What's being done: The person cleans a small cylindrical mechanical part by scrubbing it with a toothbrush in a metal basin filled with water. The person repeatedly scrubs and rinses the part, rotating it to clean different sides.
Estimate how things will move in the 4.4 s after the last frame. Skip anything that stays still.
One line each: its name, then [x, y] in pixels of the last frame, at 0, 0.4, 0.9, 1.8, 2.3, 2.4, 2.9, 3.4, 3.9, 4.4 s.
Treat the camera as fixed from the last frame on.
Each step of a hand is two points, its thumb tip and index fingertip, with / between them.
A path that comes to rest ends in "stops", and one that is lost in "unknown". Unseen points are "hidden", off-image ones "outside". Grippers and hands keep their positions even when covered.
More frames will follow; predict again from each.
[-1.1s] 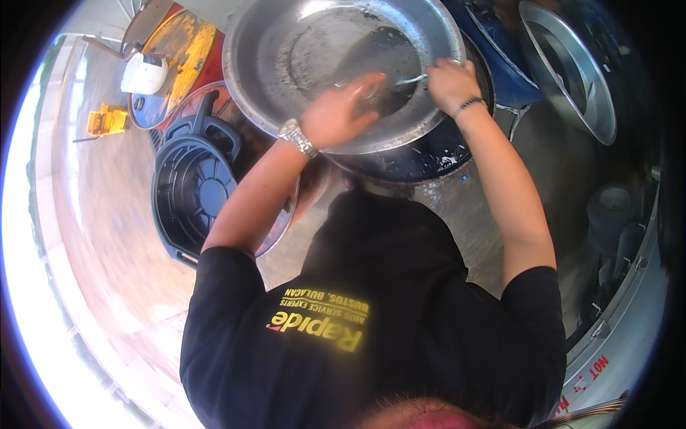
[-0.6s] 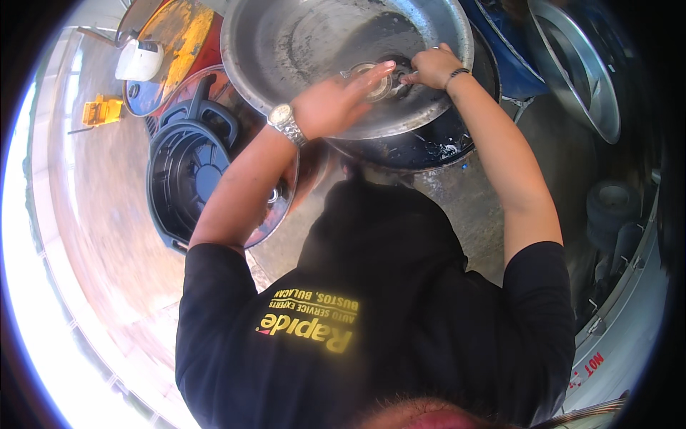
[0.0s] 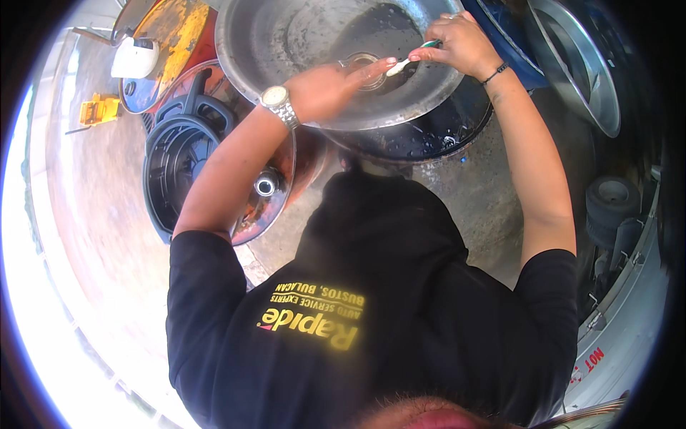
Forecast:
white and green toothbrush: [408, 60] [404, 53] [393, 39] [387, 49] [392, 46] [400, 52] [397, 48] [403, 39] [420, 69] [407, 57]
small cylindrical metal bearing: [364, 72] [364, 69] [361, 79] [357, 72] [371, 61] [368, 62] [371, 60] [354, 55] [348, 55] [363, 68]
left hand: [344, 94]/[389, 62] [347, 92]/[400, 99] [336, 99]/[394, 108] [334, 94]/[384, 95] [353, 82]/[393, 85] [349, 82]/[387, 85] [356, 80]/[389, 84] [342, 77]/[366, 78] [335, 80]/[350, 76] [336, 89]/[356, 92]
right hand: [413, 63]/[432, 50] [405, 63]/[418, 44] [400, 50]/[419, 33] [391, 50]/[415, 61] [398, 49]/[419, 65] [405, 51]/[423, 67] [402, 48]/[421, 67] [415, 48]/[413, 49] [432, 68]/[437, 61] [417, 60]/[427, 50]

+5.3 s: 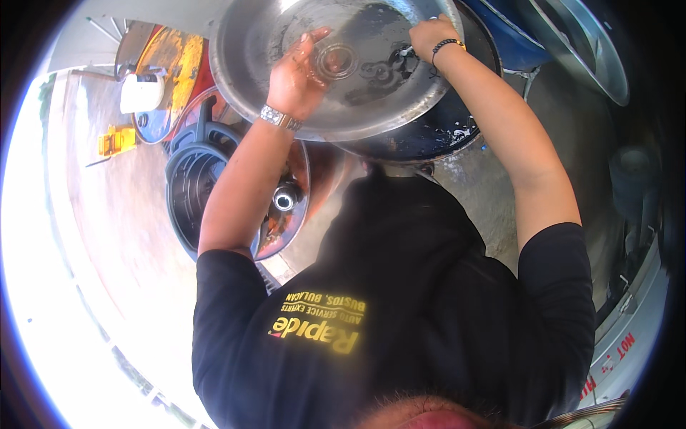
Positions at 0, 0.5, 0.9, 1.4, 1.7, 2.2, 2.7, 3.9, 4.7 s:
white and green toothbrush: [408, 50] [404, 38] [387, 53] [389, 46] [395, 65] [405, 67] [399, 55] [394, 67] [404, 57]
small cylindrical metal bearing: [336, 61] [342, 61] [365, 65] [362, 64] [348, 65] [335, 70] [335, 72] [358, 62] [337, 64]
left hand: [304, 36]/[327, 33] [308, 54]/[328, 48] [332, 52]/[354, 46] [329, 50]/[350, 46] [329, 55]/[334, 46] [309, 56]/[318, 52] [308, 54]/[317, 51] [336, 39]/[349, 35] [308, 47]/[329, 44]
right hand: [425, 42]/[422, 42] [421, 44]/[426, 39] [402, 51]/[404, 35] [408, 46]/[414, 36] [412, 68]/[424, 73] [423, 61]/[421, 61] [417, 72]/[421, 72] [415, 66]/[421, 59] [417, 56]/[417, 51]

